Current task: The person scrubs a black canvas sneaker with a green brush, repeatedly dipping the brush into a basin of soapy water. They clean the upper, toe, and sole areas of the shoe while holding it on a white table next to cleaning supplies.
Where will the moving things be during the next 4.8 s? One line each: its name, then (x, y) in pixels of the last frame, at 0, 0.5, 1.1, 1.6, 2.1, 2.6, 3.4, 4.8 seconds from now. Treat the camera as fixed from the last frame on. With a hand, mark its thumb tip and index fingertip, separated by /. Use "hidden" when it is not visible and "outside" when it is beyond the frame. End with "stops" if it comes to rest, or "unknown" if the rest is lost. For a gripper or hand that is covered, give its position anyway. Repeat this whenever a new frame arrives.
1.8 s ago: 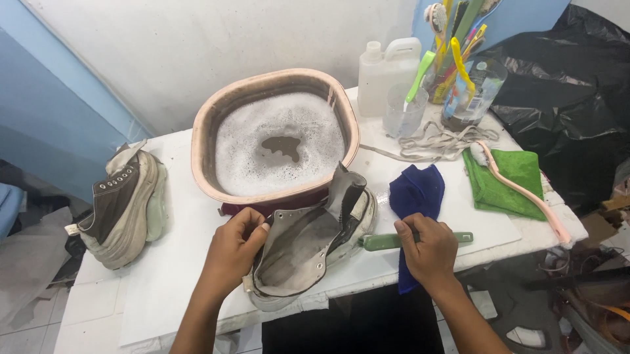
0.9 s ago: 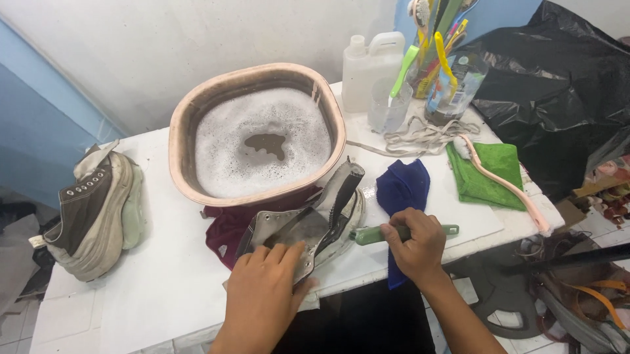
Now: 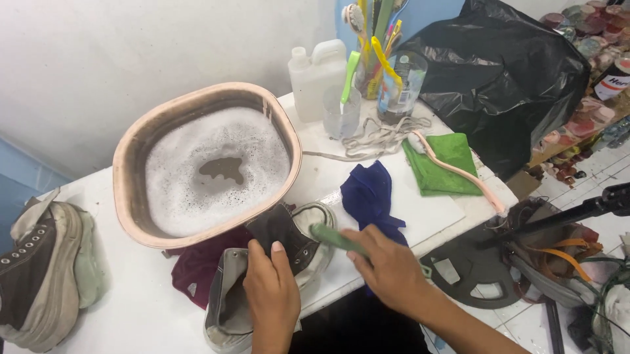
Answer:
green scrub brush: (366, 250) (377, 237) (372, 234) (362, 227) (353, 235) (370, 203) (351, 225) (363, 254)
left hand: (273, 246)/(273, 262) (284, 238)/(282, 271) (287, 230)/(296, 223) (281, 233)/(289, 230) (284, 234)/(287, 240) (280, 236)/(285, 244) (290, 231)/(282, 243) (287, 228)/(285, 231)
right hand: (351, 254)/(344, 231) (366, 239)/(362, 216) (357, 236)/(350, 214) (342, 230)/(330, 212) (328, 238)/(305, 221) (350, 206)/(342, 188) (336, 229)/(313, 216) (341, 264)/(328, 246)

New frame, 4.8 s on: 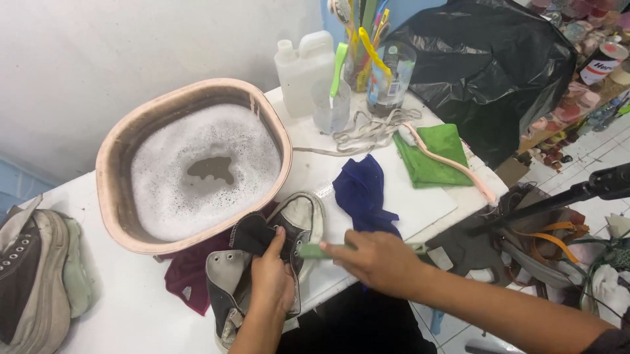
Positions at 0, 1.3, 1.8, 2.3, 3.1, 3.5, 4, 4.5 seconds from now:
black canvas high-top sneaker: (268, 264) (262, 270) (266, 266) (265, 267) (273, 278) stops
green scrub brush: (359, 251) (360, 252) (352, 278) (367, 266) (336, 314) (333, 297) (312, 328) (307, 326)
left hand: (282, 228)/(280, 231) (277, 253)/(275, 240) (280, 249)/(266, 245) (283, 336)/(258, 260) (261, 276)/(250, 295) (251, 270)/(259, 287) (248, 270)/(266, 285) (243, 270)/(261, 275)
right hand: (338, 262)/(323, 245) (341, 254)/(333, 232) (327, 278)/(313, 261) (357, 267)/(349, 242) (307, 317)/(291, 294) (315, 298)/(284, 285) (288, 340)/(270, 321) (285, 331)/(266, 322)

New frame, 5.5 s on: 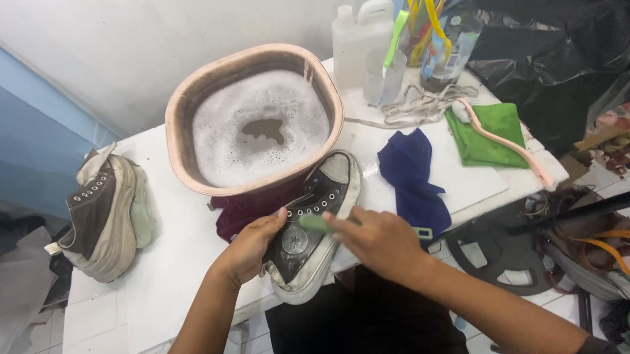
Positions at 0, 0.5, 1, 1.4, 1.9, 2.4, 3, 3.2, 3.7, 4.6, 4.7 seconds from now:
green scrub brush: (364, 228) (370, 247) (391, 207) (359, 265) (379, 243) (356, 279) (377, 249) (379, 248) (385, 249) (347, 299) (366, 265)
left hand: (286, 209)/(306, 220) (285, 208)/(304, 220) (287, 212)/(308, 219) (294, 237)/(298, 255) (303, 228)/(290, 256) (283, 222)/(271, 253) (312, 256)/(305, 231) (320, 242)/(311, 237) (304, 254)/(306, 236) (285, 230)/(295, 248) (282, 229)/(287, 252)
right hand: (334, 237)/(323, 213) (344, 251)/(335, 230) (365, 205)/(360, 181) (340, 272)/(329, 250) (370, 244)/(362, 225) (335, 285)/(323, 259) (370, 254)/(365, 229) (373, 255)/(367, 230) (376, 256)/(372, 230) (325, 310)/(314, 295) (343, 272)/(334, 252)

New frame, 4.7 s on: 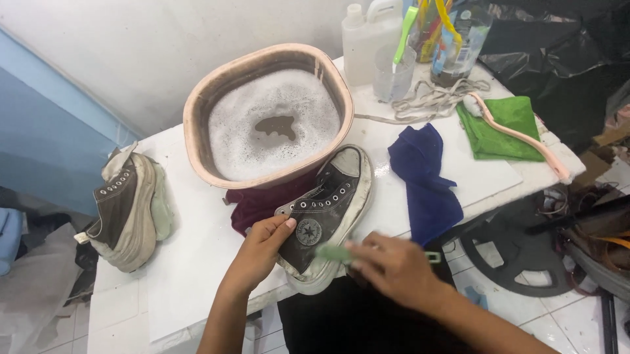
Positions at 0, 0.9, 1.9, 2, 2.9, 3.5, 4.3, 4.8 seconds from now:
black canvas high-top sneaker: (325, 218) (324, 222) (318, 216) (320, 215) (310, 229) (311, 218) (319, 232) (318, 236)
green scrub brush: (376, 256) (379, 262) (395, 222) (403, 219) (325, 179) (340, 229) (383, 247) (428, 224)
left hand: (295, 218)/(299, 240) (293, 221)/(300, 234) (310, 227)/(295, 213) (310, 225)/(302, 222) (367, 242)/(358, 225) (283, 264)/(307, 219) (318, 268)/(321, 266) (318, 265)/(314, 256)
right hand: (353, 262)/(345, 242) (360, 269)/(352, 253) (391, 229)/(389, 215) (400, 228)/(397, 214) (321, 201)/(312, 185) (326, 227)/(326, 231) (359, 239)/(368, 240) (402, 207)/(416, 215)

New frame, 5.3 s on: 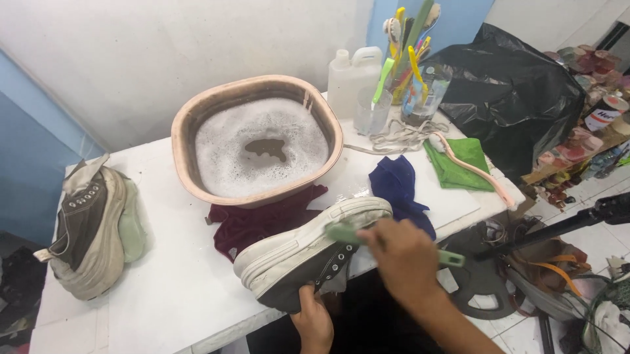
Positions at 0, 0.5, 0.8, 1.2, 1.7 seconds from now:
black canvas high-top sneaker: (310, 256) (308, 251) (310, 247) (307, 253) (290, 248)
green scrub brush: (394, 246) (319, 279) (325, 275) (462, 207) (392, 146)
left hand: (310, 282)/(311, 281) (311, 282)/(315, 282) (315, 285)/(321, 285) (300, 282)/(282, 267) (275, 265)/(267, 263)
right hand: (361, 232)/(385, 243) (281, 275)/(306, 280) (295, 263)/(319, 268) (448, 184)/(451, 198) (398, 143)/(387, 139)

